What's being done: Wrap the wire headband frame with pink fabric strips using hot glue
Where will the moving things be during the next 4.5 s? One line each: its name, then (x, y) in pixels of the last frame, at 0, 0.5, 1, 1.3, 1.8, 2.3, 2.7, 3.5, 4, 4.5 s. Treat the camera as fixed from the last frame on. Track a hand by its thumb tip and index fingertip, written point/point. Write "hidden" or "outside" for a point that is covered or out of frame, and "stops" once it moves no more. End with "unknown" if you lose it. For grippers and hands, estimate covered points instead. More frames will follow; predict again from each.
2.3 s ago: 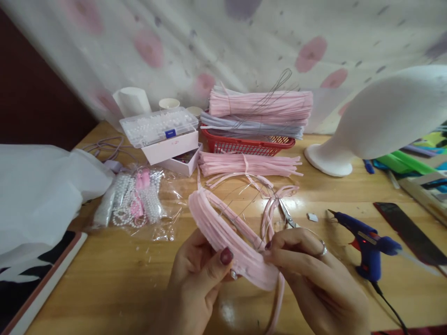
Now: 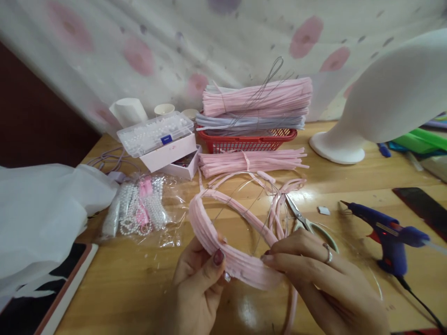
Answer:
pink fabric-wrapped wire headband frame: (234, 244) (235, 238) (234, 236) (233, 235) (235, 240) (237, 241) (233, 238) (225, 225) stops
thin pink ribbon strip: hidden hidden hidden (274, 260) (299, 268) (276, 254) (314, 266) (276, 233) (254, 244) (258, 249)
left hand: (224, 249)/(221, 239) (227, 246)/(221, 228) (223, 241)/(220, 228) (223, 239)/(217, 227) (233, 248)/(224, 236) (242, 255)/(233, 239) (229, 245)/(220, 233) (202, 230)/(193, 215) (211, 224)/(208, 222) (206, 227)/(201, 222)
right hand: (289, 263)/(267, 268) (291, 260)/(267, 262) (288, 261)/(265, 260) (291, 267)/(271, 264) (300, 261)/(296, 261) (276, 256)/(268, 264) (367, 238)/(358, 248) (277, 244)/(273, 230) (258, 240)/(251, 245) (256, 247)/(257, 253)

